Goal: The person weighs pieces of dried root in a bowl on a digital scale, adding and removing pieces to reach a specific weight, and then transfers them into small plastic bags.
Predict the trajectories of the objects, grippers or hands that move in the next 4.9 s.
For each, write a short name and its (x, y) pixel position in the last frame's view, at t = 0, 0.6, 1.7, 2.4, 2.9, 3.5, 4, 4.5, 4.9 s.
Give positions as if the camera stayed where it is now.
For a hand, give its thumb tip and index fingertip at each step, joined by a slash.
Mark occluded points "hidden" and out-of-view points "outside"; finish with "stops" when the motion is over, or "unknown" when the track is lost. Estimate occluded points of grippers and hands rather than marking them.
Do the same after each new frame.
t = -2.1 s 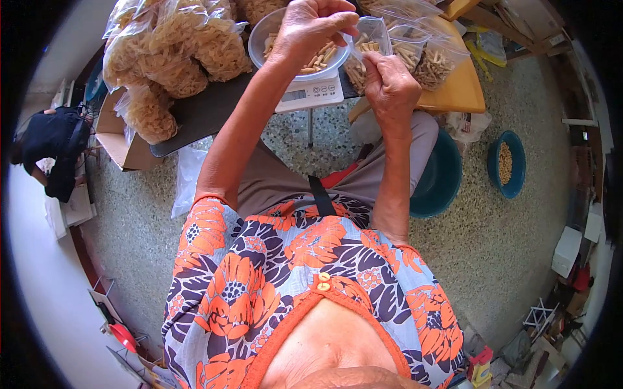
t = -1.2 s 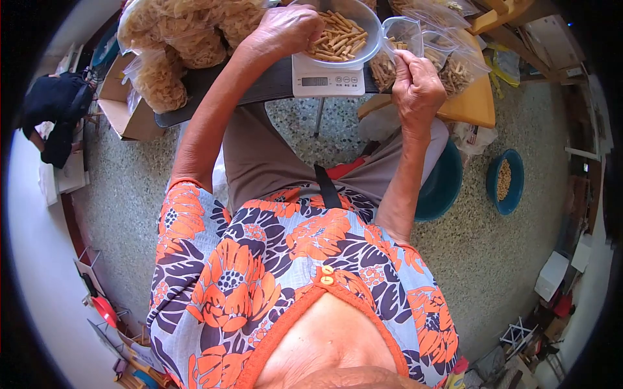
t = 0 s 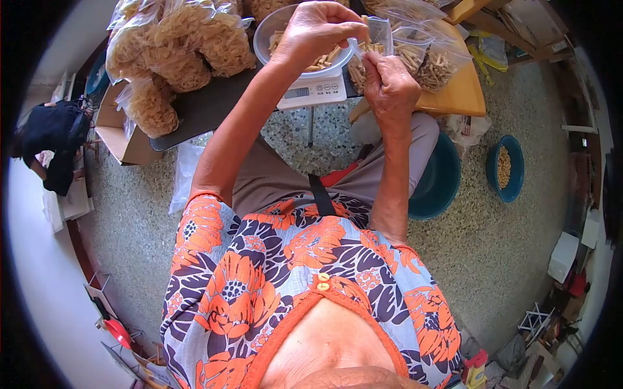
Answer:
left hand: (360, 24)/(358, 26) (282, 26)/(285, 23) (305, 36)/(297, 33) (359, 25)/(357, 30) (315, 38)/(313, 36) (321, 35)/(311, 33) (331, 13)/(338, 20) (363, 21)/(355, 27) (293, 12)/(295, 10)

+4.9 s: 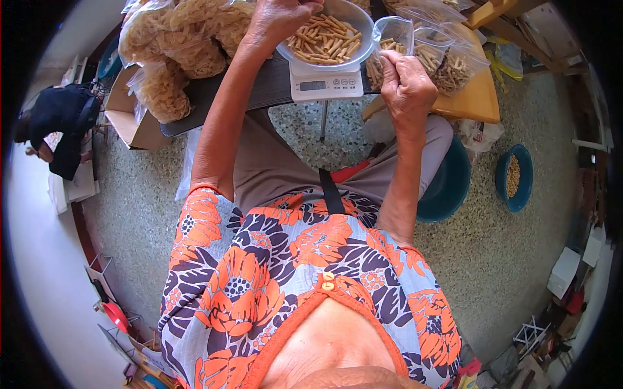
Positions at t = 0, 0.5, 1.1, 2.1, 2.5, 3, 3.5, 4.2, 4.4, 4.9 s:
dried root piece: hidden hidden hidden (351, 7) (384, 23) hidden hidden hidden hidden hidden
dried root piece: hidden hidden hidden hidden hidden hidden hidden (359, 14) (372, 20) hidden
left hand: (314, 3)/(316, 2) (308, 12)/(308, 12) (342, 25)/(340, 21) (343, 16)/(346, 16) (382, 25)/(378, 25) (342, 6)/(343, 4) (348, 37)/(343, 33) (354, 8)/(358, 14) (364, 6)/(367, 13) outside

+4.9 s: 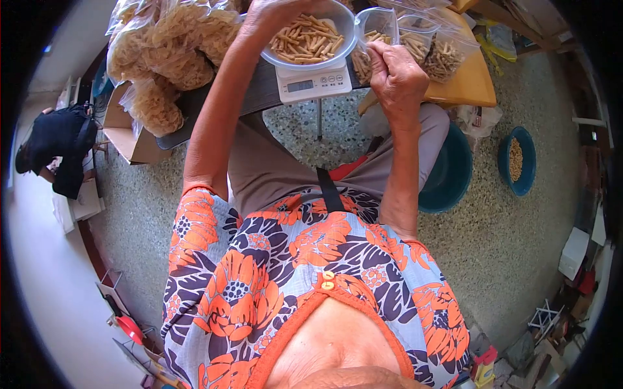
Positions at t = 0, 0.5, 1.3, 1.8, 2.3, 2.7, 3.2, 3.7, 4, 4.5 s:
dried root piece: hidden hidden hidden hidden hidden hidden hidden (350, 10) (370, 17) hidden
left hand: outside (326, 31)/(323, 30) (325, 25)/(323, 21) (356, 10)/(356, 14) (327, 23)/(325, 19) (328, 39)/(333, 35) (329, 34)/(329, 30) (341, 13)/(344, 15) (366, 21)/(356, 18) (306, 11)/(305, 11)

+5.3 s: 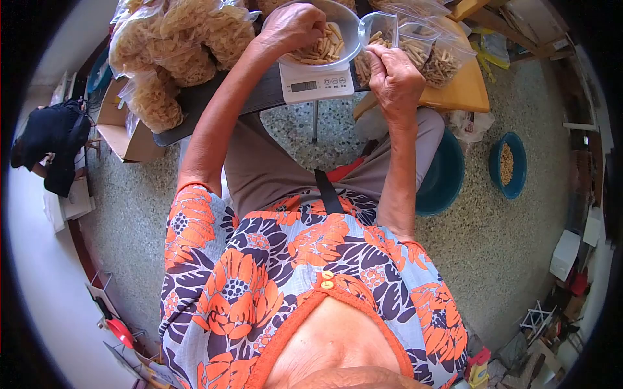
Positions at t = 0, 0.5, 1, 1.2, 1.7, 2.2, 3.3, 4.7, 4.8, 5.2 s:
left hand: (314, 32)/(318, 27) (339, 3)/(342, 9) (356, 2)/(354, 4) (311, 6)/(311, 5) (302, 27)/(298, 28) (305, 27)/(298, 25) (339, 0)/(339, 5) (307, 21)/(305, 19) (307, 22)/(304, 19) (295, 19)/(294, 18)

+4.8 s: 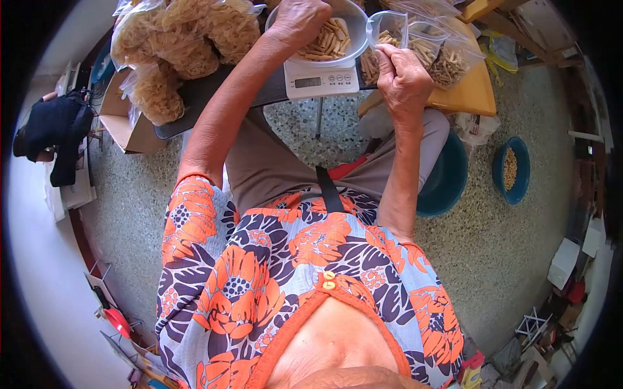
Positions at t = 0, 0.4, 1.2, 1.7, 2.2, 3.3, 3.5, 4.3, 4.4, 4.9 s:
dried root piece: hidden hidden hidden hidden hidden hidden hidden (354, 11) (366, 15) hidden
left hand: (314, 17)/(311, 14) (302, 14)/(301, 13) (306, 14)/(297, 17) (309, 20)/(302, 19) outside (304, 27)/(307, 27) (308, 28)/(311, 27) outside/(348, 3) (357, 1)/(359, 5) (321, 5)/(324, 3)

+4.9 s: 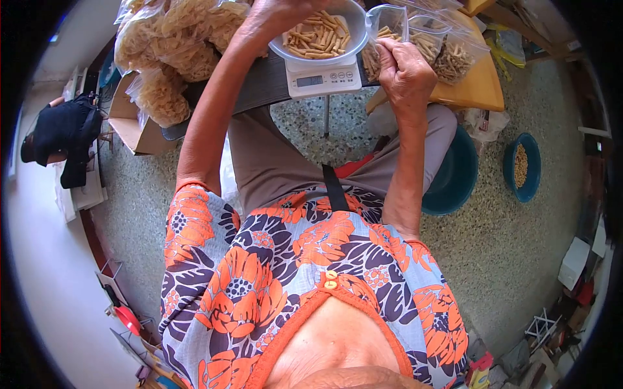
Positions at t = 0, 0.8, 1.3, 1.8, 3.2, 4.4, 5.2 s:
left hand: (319, 4)/(322, 2) (301, 34)/(295, 30) (331, 9)/(333, 13) (380, 7)/(378, 11) (326, 32)/(325, 31) (324, 35)/(328, 34) (323, 37)/(329, 38)

